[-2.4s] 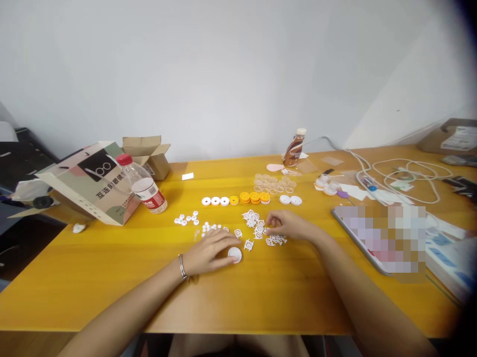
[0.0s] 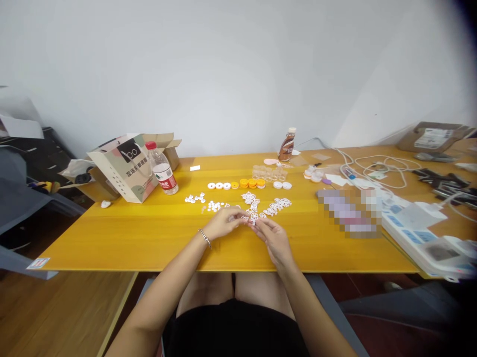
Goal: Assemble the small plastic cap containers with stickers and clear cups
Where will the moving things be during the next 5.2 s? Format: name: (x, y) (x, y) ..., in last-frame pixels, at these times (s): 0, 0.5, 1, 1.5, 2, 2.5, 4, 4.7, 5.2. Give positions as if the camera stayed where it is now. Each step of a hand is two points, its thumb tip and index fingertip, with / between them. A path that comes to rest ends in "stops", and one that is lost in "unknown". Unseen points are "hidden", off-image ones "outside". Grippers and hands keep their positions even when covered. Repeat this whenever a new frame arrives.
white perforated plastic insert: (252, 220) (251, 221) (251, 223) (250, 223) (251, 221) (249, 221) (243, 194) (237, 198) (237, 203)
left hand: (246, 221)/(250, 217) (251, 221)/(254, 216) (250, 221)/(255, 216) (249, 219)/(254, 217) (251, 218)/(253, 215) (251, 221)/(250, 219) (237, 204)/(238, 206) (233, 198)/(234, 199) (235, 203)/(242, 199)
right hand: (257, 221)/(255, 219) (256, 222)/(253, 221) (255, 223)/(252, 221) (254, 225)/(251, 221) (252, 225)/(251, 222) (250, 227)/(250, 226) (246, 194)/(245, 192) (242, 200)/(240, 197) (241, 201)/(238, 199)

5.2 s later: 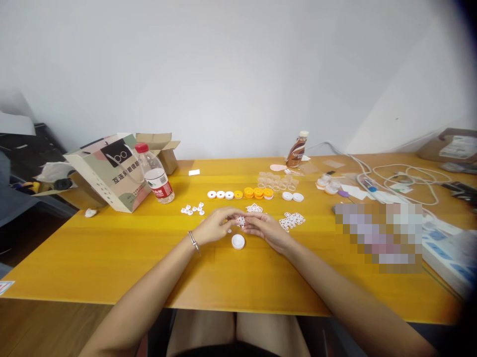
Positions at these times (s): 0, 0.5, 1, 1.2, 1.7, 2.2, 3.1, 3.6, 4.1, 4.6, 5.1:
white perforated plastic insert: (241, 221) (240, 222) (241, 223) (241, 223) (241, 219) (240, 227) (239, 226) (240, 216) (234, 236) (236, 238) (239, 233)
left hand: (238, 221)/(247, 216) (239, 219)/(244, 219) (239, 218)/(244, 218) (239, 218)/(246, 216) (240, 222)/(245, 213) (240, 231)/(243, 225) (240, 231)/(241, 226) (242, 218)/(241, 215) (237, 239)/(235, 235) (238, 239)/(237, 238) (244, 233)/(243, 229)
right hand: (245, 219)/(242, 216) (244, 223)/(241, 219) (244, 222)/(241, 219) (243, 222)/(241, 218) (245, 219)/(242, 215) (244, 227)/(239, 224) (243, 228)/(240, 226) (245, 220)/(243, 218) (241, 253)/(241, 238) (240, 247)/(242, 241) (242, 242)/(243, 233)

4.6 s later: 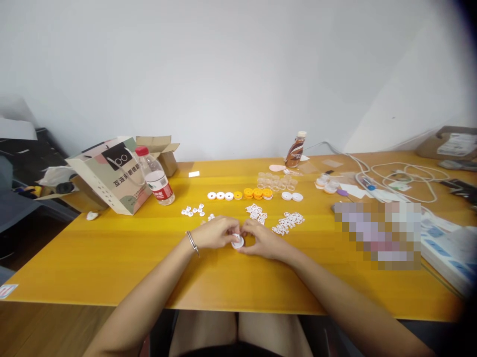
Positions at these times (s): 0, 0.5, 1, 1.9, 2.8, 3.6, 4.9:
white round container base: (238, 243) (240, 237) (249, 216) (247, 214) (245, 218) (246, 222) (271, 193)
white perforated plastic insert: (236, 239) (239, 234) (247, 215) (246, 213) hidden hidden hidden
clear plastic cup: hidden hidden hidden (235, 196) (242, 206) (245, 217) (272, 186)
left hand: (238, 239)/(237, 239) (243, 233)/(243, 229) (263, 184)/(261, 177) (240, 206)/(239, 196) (238, 217)/(249, 202) (242, 217)/(242, 218) (214, 208)/(217, 206)
right hand: (240, 248)/(242, 241) (242, 242)/(243, 234) (245, 223)/(249, 213) (244, 220)/(244, 213) (243, 224)/(238, 219) (243, 228)/(238, 227) (268, 195)/(269, 191)

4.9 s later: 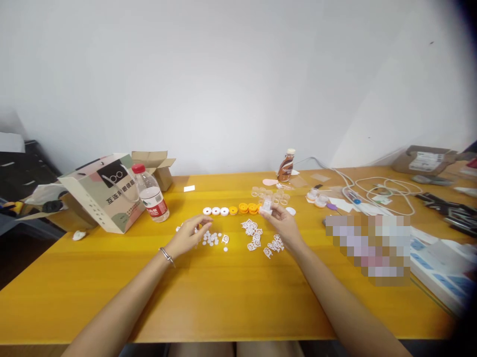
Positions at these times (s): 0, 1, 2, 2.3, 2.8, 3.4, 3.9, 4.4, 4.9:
white round container base: (265, 210) hidden (309, 204) stops
clear plastic cup: (267, 203) hidden (310, 200) stops
white cap with center hole: (207, 210) (207, 210) (207, 210) (207, 210) (207, 210) (207, 210) (206, 210) (229, 260) (228, 261)
small white plastic disc: hidden hidden (190, 227) (190, 227) (224, 256) (230, 263) (230, 263) hidden hidden
left hand: (210, 226)/(213, 223) (207, 225)/(210, 221) (188, 231)/(187, 229) (190, 232)/(190, 229) (225, 255)/(229, 255) (209, 215)/(207, 211) (210, 212)/(206, 209) (230, 271)/(233, 255) (199, 231)/(202, 232)
right hand: (263, 212)/(264, 207) (309, 203)/(315, 195) (278, 207)/(287, 215) (275, 208)/(284, 216) (265, 213)/(274, 220) (262, 214)/(273, 221) (261, 214)/(272, 222) (260, 214)/(271, 222) (255, 218)/(267, 226)

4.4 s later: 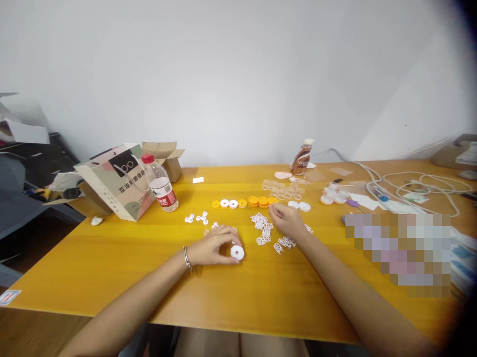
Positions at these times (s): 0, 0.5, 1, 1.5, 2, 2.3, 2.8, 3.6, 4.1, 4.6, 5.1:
left hand: (238, 264)/(241, 248) (207, 223)/(210, 224) (205, 237)/(204, 237) (202, 236)/(202, 240) (231, 249)/(231, 248) (234, 253)/(235, 251) stops
right hand: (271, 208)/(283, 217) (265, 212)/(278, 220) (250, 230)/(262, 236) (248, 234)/(260, 239) (242, 262)/(237, 253) (241, 260)/(238, 253) (241, 259)/(242, 254) (241, 260)/(242, 254) (241, 260)/(243, 254) (241, 261)/(242, 255) (240, 261)/(238, 253)

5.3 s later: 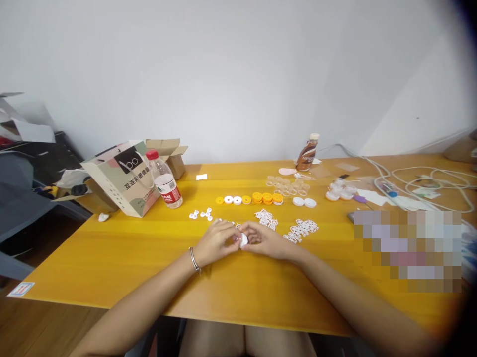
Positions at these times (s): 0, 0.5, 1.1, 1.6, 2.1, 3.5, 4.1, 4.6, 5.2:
white cap with center hole: (243, 240) (243, 226) (244, 224) (244, 224) (243, 227) (246, 227) (240, 234) (240, 234) (241, 224)
left hand: (240, 241)/(240, 240) (227, 224)/(230, 220) (219, 229)/(219, 230) (215, 229)/(219, 231) (238, 233)/(241, 232) (235, 228)/(238, 228) (239, 228)/(239, 229) (238, 229)/(236, 230) (236, 226)/(235, 220)
right hand: (243, 248)/(240, 236) (243, 233)/(242, 221) (246, 231)/(243, 219) (245, 232)/(243, 219) (243, 235)/(240, 223) (246, 230)/(240, 218) (240, 236)/(245, 230) (239, 236)/(242, 232) (243, 231)/(245, 221)

